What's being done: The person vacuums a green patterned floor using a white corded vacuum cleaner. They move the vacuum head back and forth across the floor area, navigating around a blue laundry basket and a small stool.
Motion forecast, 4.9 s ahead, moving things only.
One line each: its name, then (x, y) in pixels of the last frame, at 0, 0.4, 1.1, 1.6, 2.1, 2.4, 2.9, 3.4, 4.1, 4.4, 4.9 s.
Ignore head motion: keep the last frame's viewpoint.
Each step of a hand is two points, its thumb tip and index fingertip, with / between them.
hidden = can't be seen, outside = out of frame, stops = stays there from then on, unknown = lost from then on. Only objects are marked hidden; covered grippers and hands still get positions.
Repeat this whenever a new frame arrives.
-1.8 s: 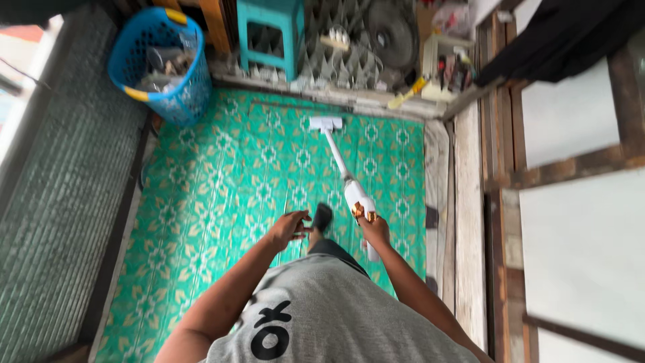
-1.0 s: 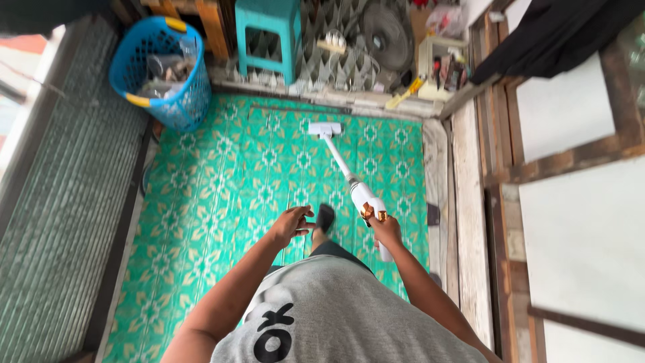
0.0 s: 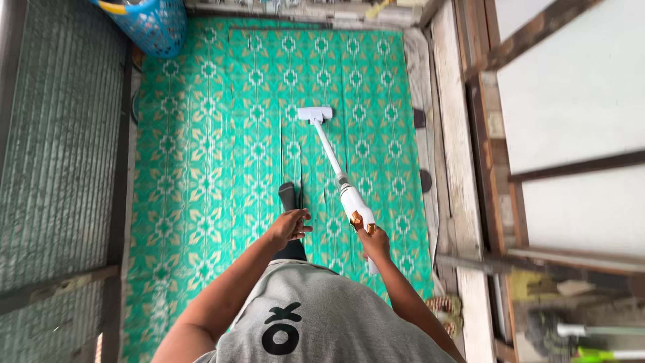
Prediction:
white stick vacuum cleaner: (346, 188) (345, 235) (342, 107) (336, 13) outside outside (334, 43) (343, 151) (348, 333) (347, 309) (347, 200)
left hand: (304, 212)/(309, 219) (305, 250)/(309, 257) (298, 127)/(303, 137) (300, 35)/(306, 47) outside/(291, 2) outside/(295, 6) (300, 68)/(305, 79) (282, 184)/(288, 190) (298, 345)/(301, 351) (304, 334)/(308, 340) (296, 229)/(301, 235)
right hand: (360, 231)/(364, 239) (360, 283)/(364, 288) (353, 143)/(358, 150) (350, 45)/(354, 55) outside outside (351, 67)/(354, 78) (358, 178)/(360, 187) outside (362, 359)/(364, 361) (360, 231)/(363, 239)

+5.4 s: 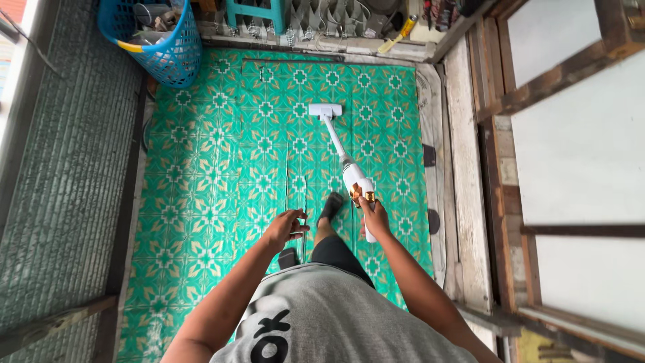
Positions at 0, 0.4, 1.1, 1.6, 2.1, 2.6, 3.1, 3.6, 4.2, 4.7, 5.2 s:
white stick vacuum cleaner: (349, 166) (347, 104) (351, 172) (336, 306) outside outside (319, 330) (312, 180) (298, 95) (268, 118) (256, 175)
left hand: (299, 209)/(305, 217) (304, 148)/(310, 156) (301, 189)/(306, 198) (297, 318)/(300, 325) outside outside outside (330, 241)/(332, 238) (305, 131)/(299, 133) (261, 164)/(256, 172) (258, 228)/(248, 238)
right hand: (361, 198)/(364, 207) (359, 126)/(362, 138) (365, 203)/(367, 212) (345, 358)/(347, 358) outside outside outside (319, 211)/(319, 211) (368, 147)/(367, 153) (333, 133)/(334, 137) (300, 188)/(301, 191)

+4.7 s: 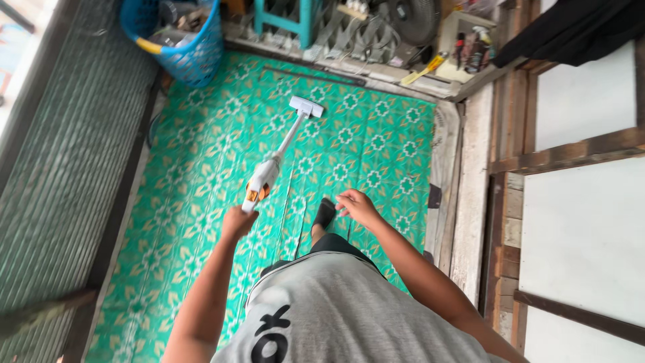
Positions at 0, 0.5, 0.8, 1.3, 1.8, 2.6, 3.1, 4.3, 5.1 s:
white stick vacuum cleaner: (273, 163) (247, 235) (258, 210) (254, 276) outside (252, 285) (270, 222) (261, 293) (257, 248)
left hand: (257, 213)/(250, 219) (239, 295)/(227, 304) (257, 254)/(252, 258) (254, 321)/(247, 324) outside (262, 327)/(251, 333) (272, 249)/(272, 252) (257, 330)/(260, 340) (255, 271)/(257, 280)
right hand: (339, 197)/(339, 199) (293, 253)/(293, 253) (317, 274)/(316, 272) outside outside outside (341, 332)/(339, 329) (336, 361)/(335, 358) (344, 359)/(342, 356)

